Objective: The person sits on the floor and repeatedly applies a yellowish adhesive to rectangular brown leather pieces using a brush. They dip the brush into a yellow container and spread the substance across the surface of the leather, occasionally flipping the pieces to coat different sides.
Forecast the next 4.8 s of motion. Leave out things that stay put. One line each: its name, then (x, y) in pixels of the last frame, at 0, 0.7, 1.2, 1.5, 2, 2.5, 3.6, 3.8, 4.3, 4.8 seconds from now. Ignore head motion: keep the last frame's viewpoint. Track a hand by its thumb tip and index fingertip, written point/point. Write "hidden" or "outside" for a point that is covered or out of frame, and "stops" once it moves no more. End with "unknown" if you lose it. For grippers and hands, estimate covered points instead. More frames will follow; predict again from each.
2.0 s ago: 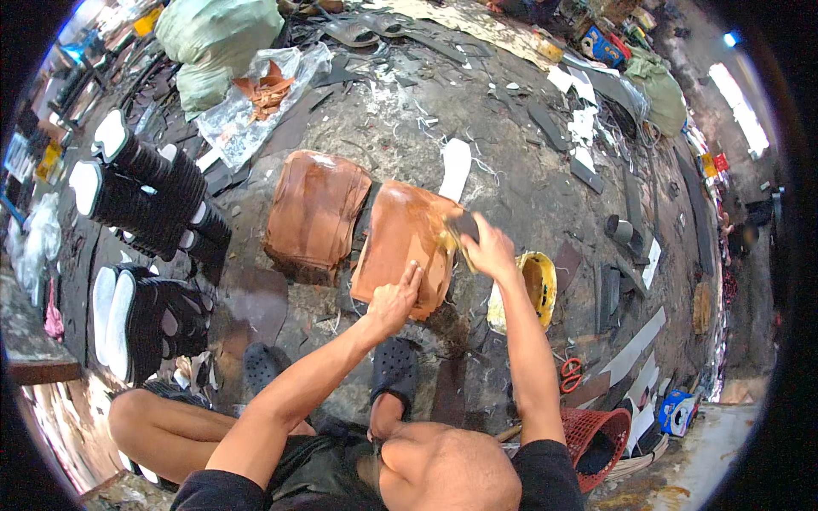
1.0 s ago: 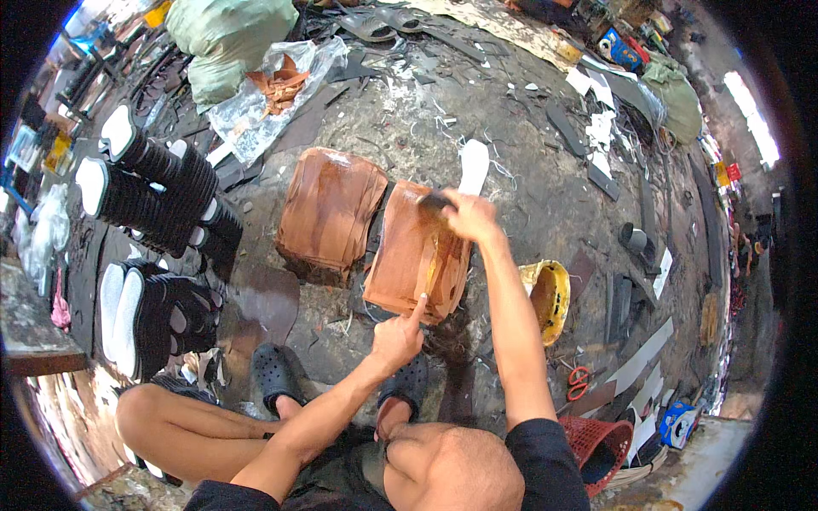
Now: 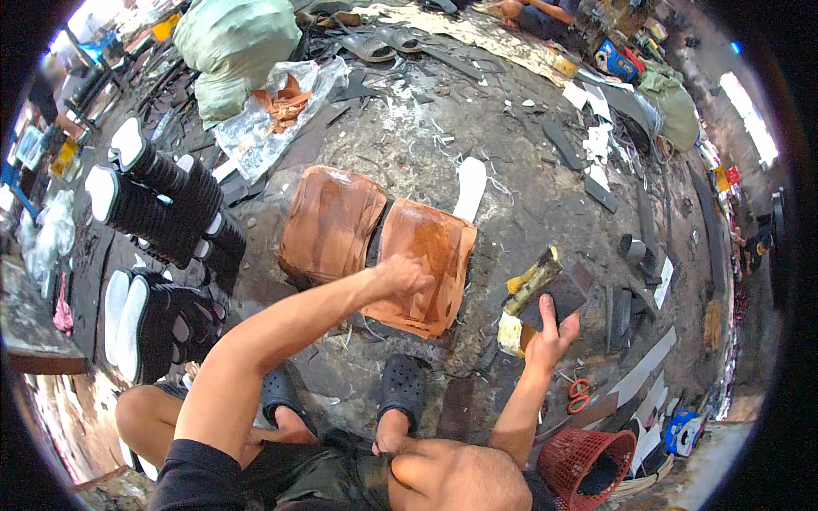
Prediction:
wide flat glue brush: (547, 289) (553, 296) (569, 298) (574, 300) (595, 318) (616, 275) (447, 226) (417, 219) (360, 327) (435, 233)
brown leather piece: (421, 266) (426, 238) (350, 190) (332, 224) stops
left hand: (410, 301)/(416, 286) (423, 236)/(416, 226) (322, 233)/(326, 223) (371, 311)/(371, 286) (387, 323)/(408, 300) (396, 323)/(414, 298) (403, 321)/(415, 302) (406, 323)/(423, 298) (425, 388)/(433, 379) (424, 340)/(437, 316)
right hand: (546, 297)/(560, 280) (555, 302)/(571, 288) (571, 305)/(589, 294) (571, 307)/(587, 297) (591, 323)/(603, 312) (623, 290)/(626, 274) (385, 262)/(366, 247) (431, 222)/(419, 209) (382, 339)/(367, 323) (460, 240)/(433, 232)

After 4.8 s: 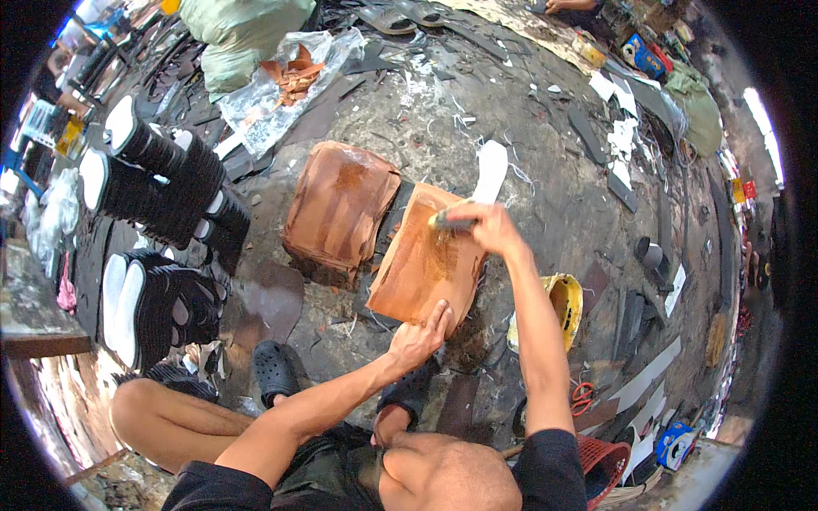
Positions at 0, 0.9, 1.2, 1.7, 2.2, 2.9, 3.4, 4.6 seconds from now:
wide flat glue brush: (450, 221) (484, 253) (482, 224) (475, 277) (441, 227) (413, 338) (475, 312) (400, 205)
brown leather piece: (428, 258) (428, 258) (428, 258) (428, 258) (428, 258) (454, 222) (333, 200) (339, 205)
left hand: (431, 332)/(446, 308) (428, 324)/(448, 296) (422, 322)/(447, 284) (365, 288)/(354, 268) (370, 302)/(364, 283) (427, 207)/(411, 193) (295, 231)/(277, 224) (416, 327)/(435, 305)
right hand: (476, 230)/(448, 220) (485, 271)/(484, 251) (487, 240)/(496, 220) (479, 287)/(478, 269) (456, 236)/(446, 221) (440, 362)/(420, 345) (480, 327)/(482, 309) (414, 218)/(405, 206)

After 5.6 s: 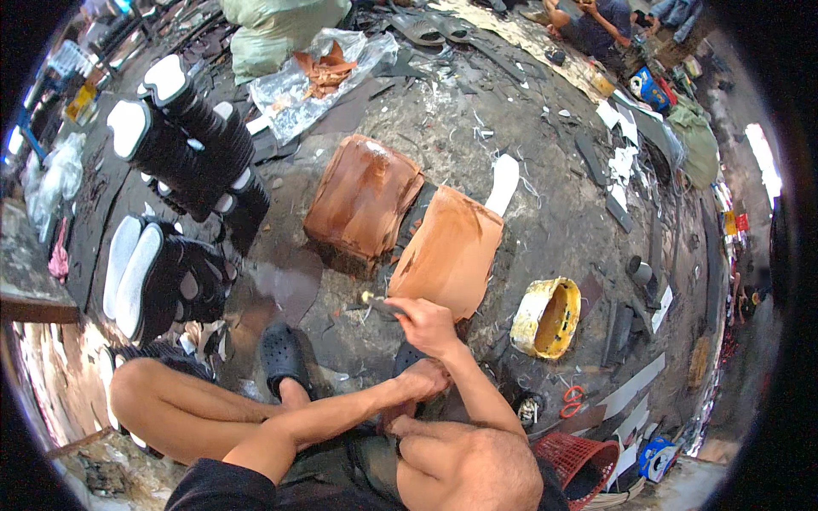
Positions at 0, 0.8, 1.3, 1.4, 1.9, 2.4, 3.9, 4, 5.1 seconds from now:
wide flat glue brush: (382, 304) (471, 232) (488, 279) (500, 255) (462, 306) (479, 209) (427, 302) (427, 302) (604, 327)
brown leather piece: (446, 253) (446, 253) (446, 253) (446, 253) (446, 253) (446, 253) (472, 153) (475, 145) (369, 197)
left hand: (444, 382)/(453, 374) (429, 320)/(453, 300) (430, 314)/(454, 293) (430, 314)/(458, 288) (410, 299)/(414, 277) (429, 332)/(437, 294) (453, 136)/(453, 128) (454, 120)/(456, 111) (411, 306)/(433, 289)
right hand: (400, 317)/(393, 303) (484, 229)/(466, 226) (491, 286)/(499, 268) (499, 267)/(507, 250) (470, 312)/(469, 299) (488, 223)/(486, 207) (427, 308)/(423, 293) (428, 307)/(424, 292) (598, 332)/(611, 328)

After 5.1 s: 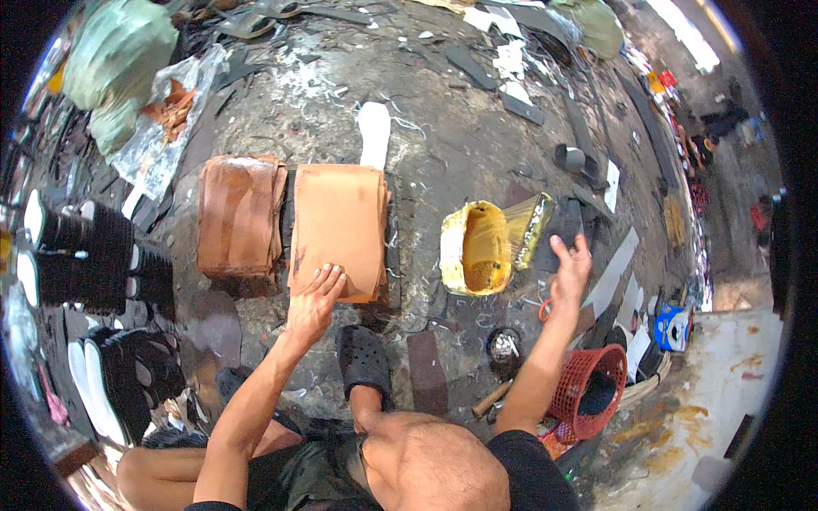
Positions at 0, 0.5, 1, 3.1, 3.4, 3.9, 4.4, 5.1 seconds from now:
wide flat glue brush: (550, 234) (574, 186) (359, 209) (361, 201) (395, 248) (383, 189) (383, 227) (333, 283)
left hand: (331, 299)/(343, 273) (336, 294)/(344, 267) (344, 308)/(348, 279) (370, 314)/(376, 283) (365, 309)/(374, 278) (364, 291)/(374, 253) (330, 299)/(325, 277) (311, 308)/(300, 288)
right hand: (544, 243)/(559, 231) (582, 206)/(587, 188) (364, 208)/(370, 188) (378, 194)/(363, 196) (411, 242)/(392, 232) (391, 203)/(390, 181) (394, 247)/(387, 230) (357, 285)/(335, 277)

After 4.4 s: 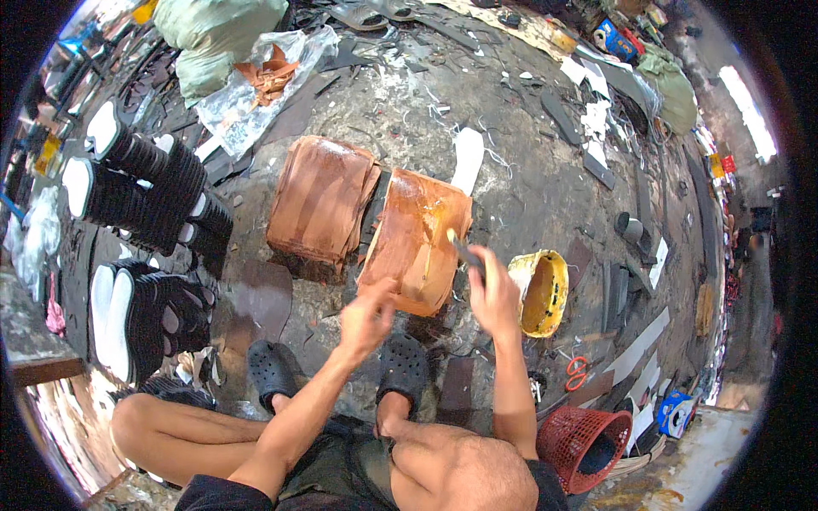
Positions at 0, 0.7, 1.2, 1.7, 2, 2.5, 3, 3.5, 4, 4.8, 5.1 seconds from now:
wide flat glue brush: (464, 252) (400, 290) (559, 264) (537, 265) (550, 266) (497, 199) (445, 198) (412, 187) (419, 197) (480, 183) (434, 184)
brown leather piece: (415, 240) (415, 240) (425, 243) (418, 218) (422, 100) (326, 199) stops
left hand: (391, 304)/(394, 282) (367, 308)/(361, 285) (396, 291)/(407, 278) (410, 233)/(410, 224) (378, 106)/(385, 95) (392, 286)/(404, 260) (402, 318)/(416, 295) (410, 314)/(424, 286) (419, 299)/(432, 271) (428, 303)/(441, 276) (422, 317)/(436, 291)
right hand: (469, 273)/(467, 256) (422, 298)/(405, 286) (548, 279)/(558, 259) (545, 276)/(554, 261) (551, 273)/(559, 257) (512, 211)/(525, 196) (445, 200)/(459, 187) (419, 208)/(407, 195) (425, 217)/(411, 206) (490, 198)/(482, 181) (450, 194)/(431, 187)

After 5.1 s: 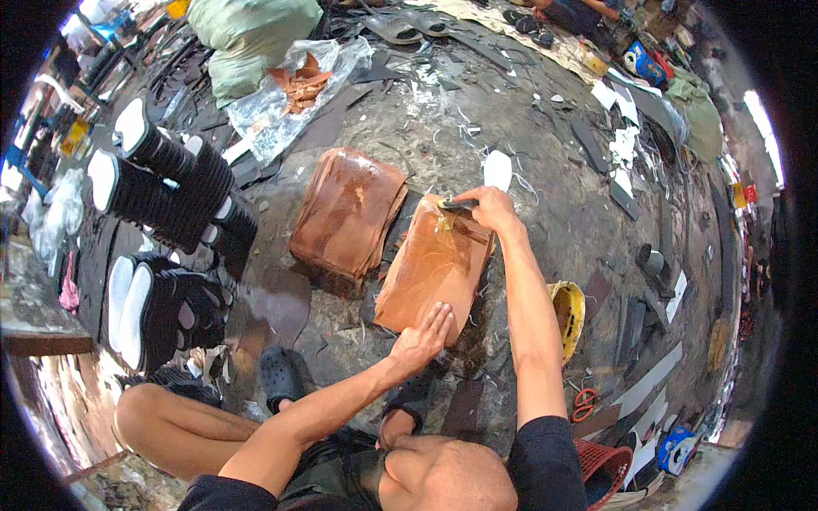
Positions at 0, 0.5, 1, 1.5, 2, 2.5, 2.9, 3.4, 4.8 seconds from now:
wide flat glue brush: (458, 204) (477, 276) (475, 256) (481, 236) (429, 253) (433, 350) (542, 359) (593, 354) (490, 230)
brown leather piece: (433, 268) (433, 268) (433, 268) (433, 268) (433, 268) (433, 268) (475, 235) (351, 209) (351, 209)
left hand: (435, 336)/(451, 312) (433, 333)/(450, 310) (431, 317)/(452, 292) (422, 334)/(435, 305) (380, 320)/(366, 295) (403, 301)/(397, 288) (460, 248)/(454, 225) (306, 246)/(289, 226) (411, 329)/(431, 309)
right hand: (473, 215)/(454, 207) (492, 280)/(484, 264) (483, 267)/(484, 248) (485, 264)/(479, 247) (449, 261)/(439, 248) (454, 366)/(441, 346) (534, 364)/(542, 349) (583, 362)/(596, 353) (503, 228)/(514, 209)

